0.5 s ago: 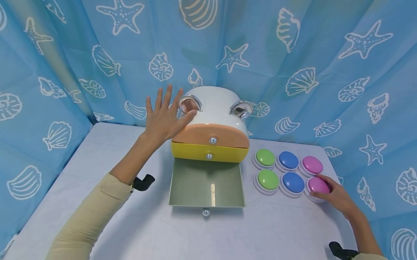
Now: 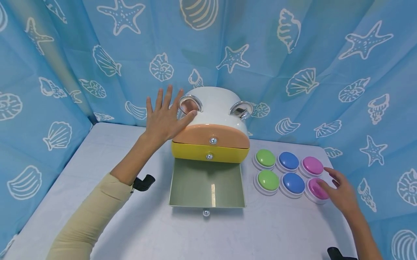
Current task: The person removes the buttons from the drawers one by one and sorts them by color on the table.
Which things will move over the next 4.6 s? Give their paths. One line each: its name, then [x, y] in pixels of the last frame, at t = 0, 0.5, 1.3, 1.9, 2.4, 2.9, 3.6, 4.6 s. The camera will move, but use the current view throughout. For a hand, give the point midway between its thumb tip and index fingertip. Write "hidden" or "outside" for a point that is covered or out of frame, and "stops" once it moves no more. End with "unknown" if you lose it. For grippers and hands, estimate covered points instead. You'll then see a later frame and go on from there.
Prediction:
green drawer with crystal knob: [207, 186] [207, 186] [207, 186] [207, 186] [206, 186] [206, 176] [206, 169] hidden
right hand: [317, 171] [284, 175] [222, 217] [212, 215] [211, 211] [209, 194] [209, 179] unknown

